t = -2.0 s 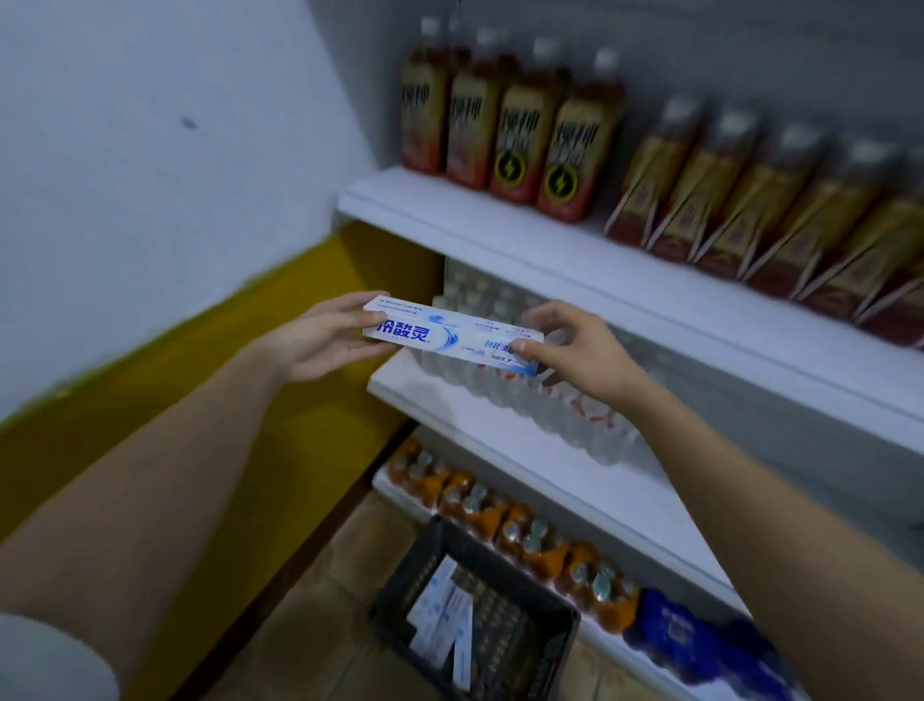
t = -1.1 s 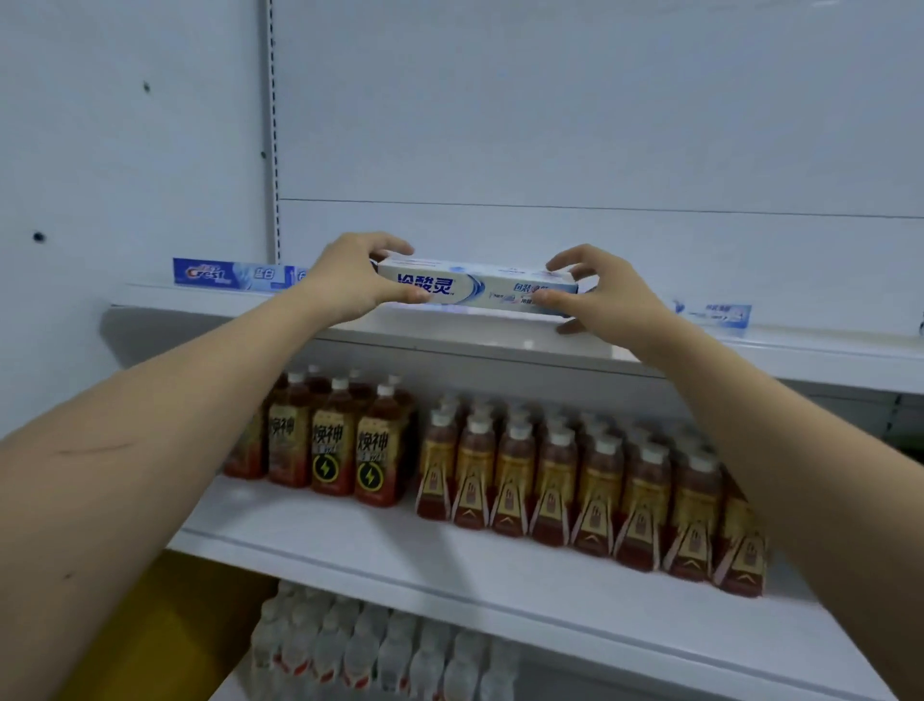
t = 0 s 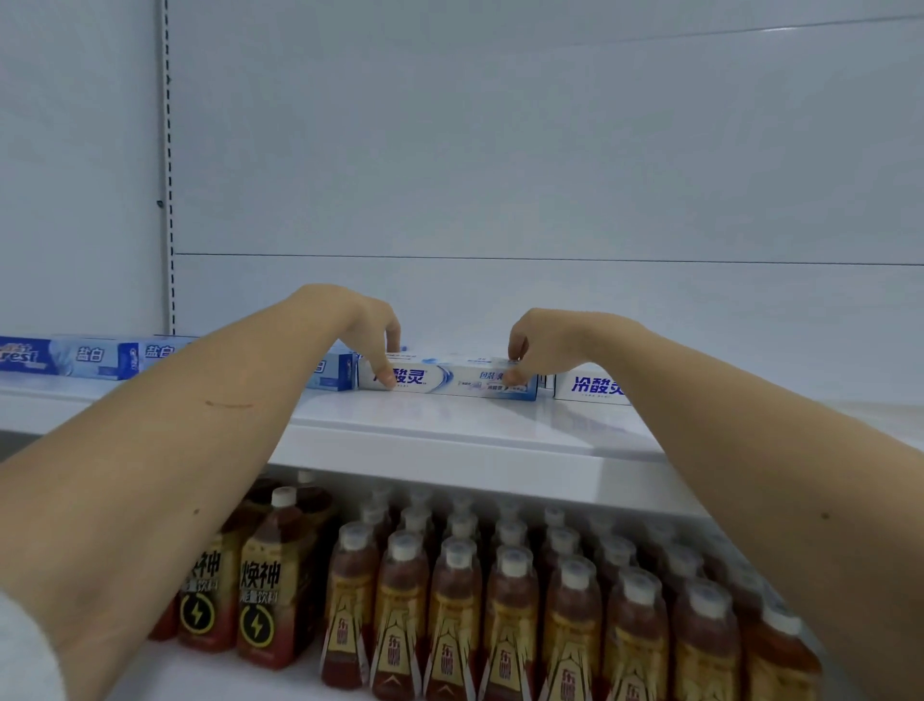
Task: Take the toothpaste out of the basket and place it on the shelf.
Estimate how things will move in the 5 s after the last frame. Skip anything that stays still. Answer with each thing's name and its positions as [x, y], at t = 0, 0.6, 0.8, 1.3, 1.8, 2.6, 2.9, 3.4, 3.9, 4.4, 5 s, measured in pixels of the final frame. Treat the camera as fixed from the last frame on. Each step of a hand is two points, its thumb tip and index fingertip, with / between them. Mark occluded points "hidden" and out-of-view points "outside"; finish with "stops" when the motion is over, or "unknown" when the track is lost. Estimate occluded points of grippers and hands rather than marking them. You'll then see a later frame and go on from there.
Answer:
white and blue toothpaste box: [448, 377] [468, 381] stops
left hand: [396, 385]/[392, 354] [434, 314]/[407, 316] [402, 266]/[387, 296] [75, 213]/[162, 278] outside outside outside outside outside outside outside
right hand: [504, 380]/[520, 365] [508, 345]/[510, 340] [479, 308]/[489, 309] [316, 219]/[297, 263] [88, 557]/[50, 557] outside outside outside outside outside outside

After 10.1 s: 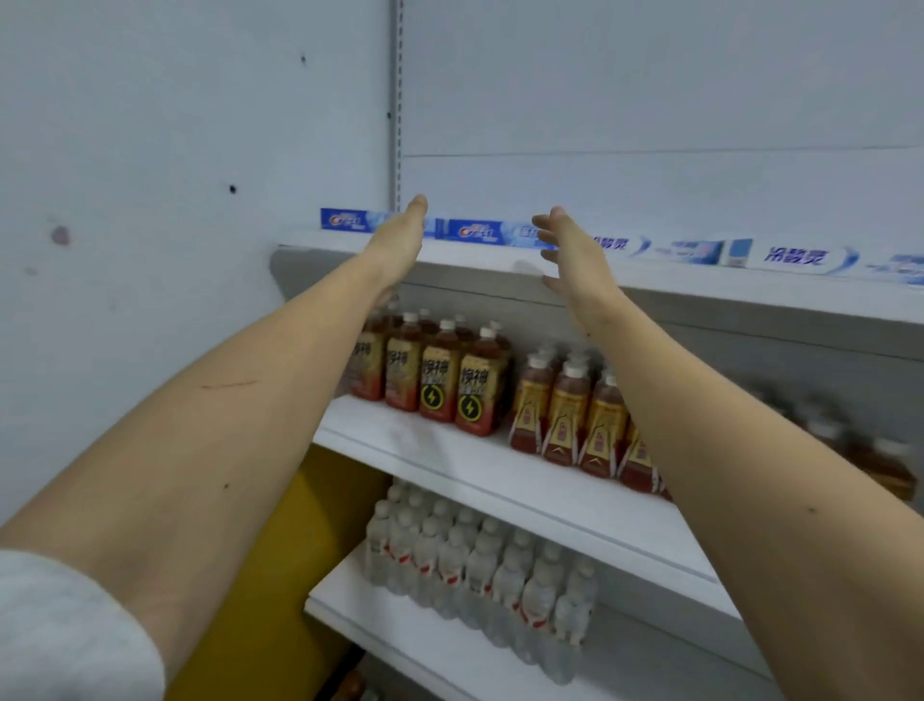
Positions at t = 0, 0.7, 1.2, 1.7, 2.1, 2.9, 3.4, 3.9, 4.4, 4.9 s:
white and blue toothpaste box: outside outside outside outside outside outside outside [367, 664] [393, 474] [510, 253]
left hand: [421, 203]/[435, 234] [353, 541]/[366, 550] unknown
right hand: [550, 217]/[525, 225] [424, 539]/[406, 542] outside outside outside outside outside [418, 637]/[411, 670] [442, 461]/[445, 466] [572, 284]/[579, 256]

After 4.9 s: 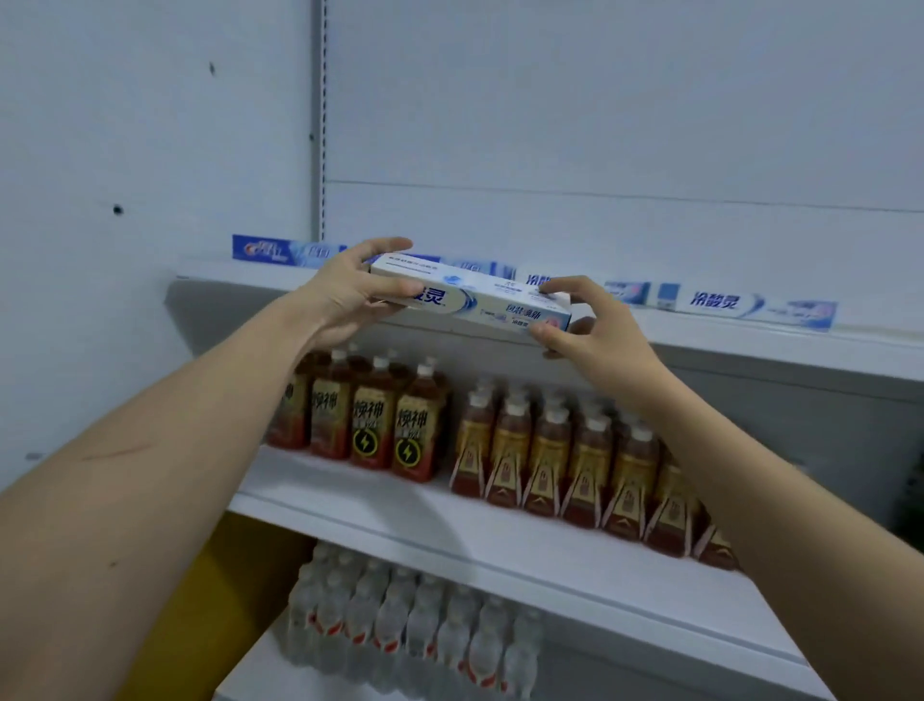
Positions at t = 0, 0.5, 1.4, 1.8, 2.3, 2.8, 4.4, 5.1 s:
white and blue toothpaste box: [471, 292] [575, 258] [588, 283] stops
left hand: [418, 295]/[416, 252] [545, 264]/[517, 240] [534, 253]/[520, 242] [440, 206]/[438, 239] [280, 338]/[306, 354] [280, 576]/[294, 583] outside outside
right hand: [534, 325]/[540, 295] [645, 269]/[630, 240] [615, 274]/[618, 270] [526, 198]/[524, 200] [348, 354]/[336, 357] [334, 580]/[323, 586] outside outside

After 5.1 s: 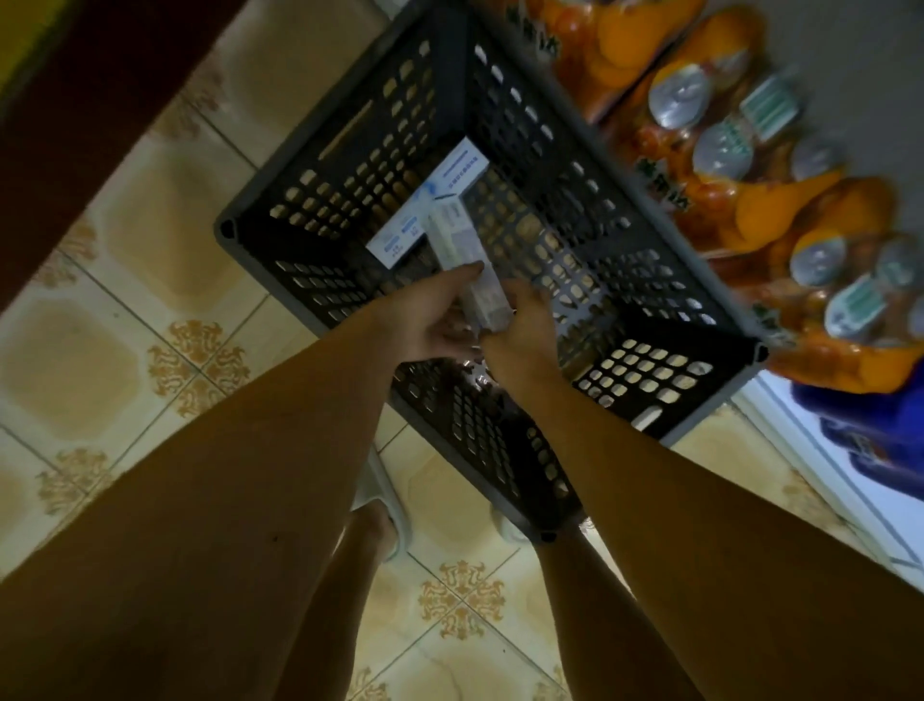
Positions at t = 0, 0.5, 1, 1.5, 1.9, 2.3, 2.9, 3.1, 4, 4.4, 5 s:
white and blue toothpaste box: [468, 267] [412, 150] hidden hidden hidden hidden hidden hidden hidden hidden hidden
left hand: [481, 267]/[488, 294] [393, 192]/[427, 168] unknown
right hand: [488, 332]/[493, 288] [556, 217]/[588, 173] unknown

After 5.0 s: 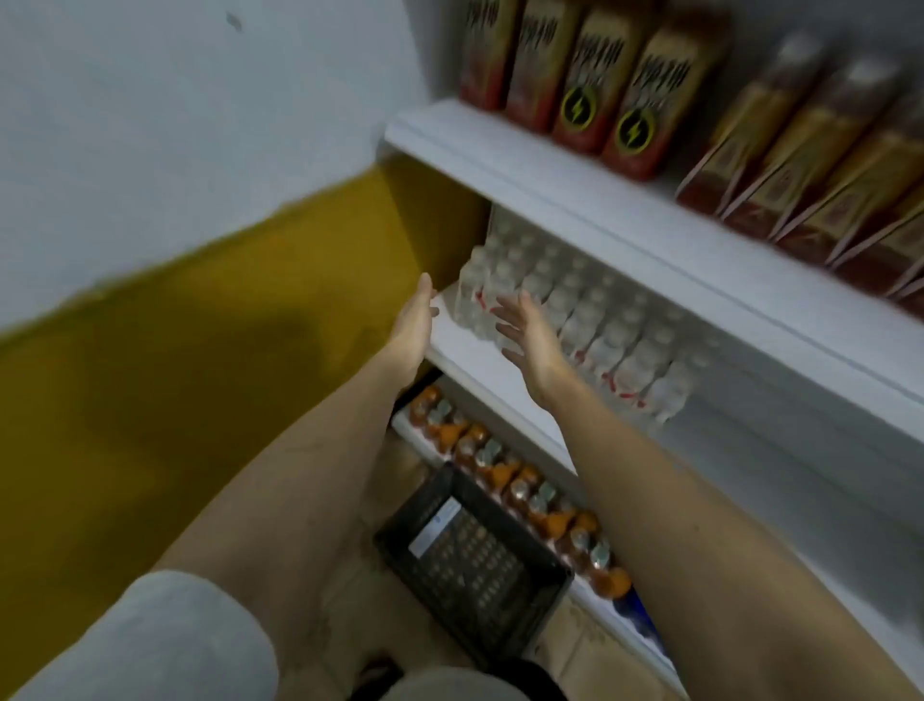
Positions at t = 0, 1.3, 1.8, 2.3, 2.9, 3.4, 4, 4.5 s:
white and blue toothpaste box: [435, 526] [437, 528] [436, 536] [458, 532] [456, 508] [482, 420] [547, 159] hidden
left hand: [425, 284]/[436, 299] [436, 555]/[418, 539] [441, 565]/[429, 551] [442, 545]/[447, 547] [454, 485]/[451, 504] [467, 382]/[463, 405] [466, 137]/[466, 133] outside
right hand: [521, 302]/[495, 310] [436, 536]/[436, 544] [441, 548]/[439, 546] [465, 502]/[460, 506] [473, 469]/[466, 473] [449, 411]/[467, 382] [573, 167]/[588, 155] outside

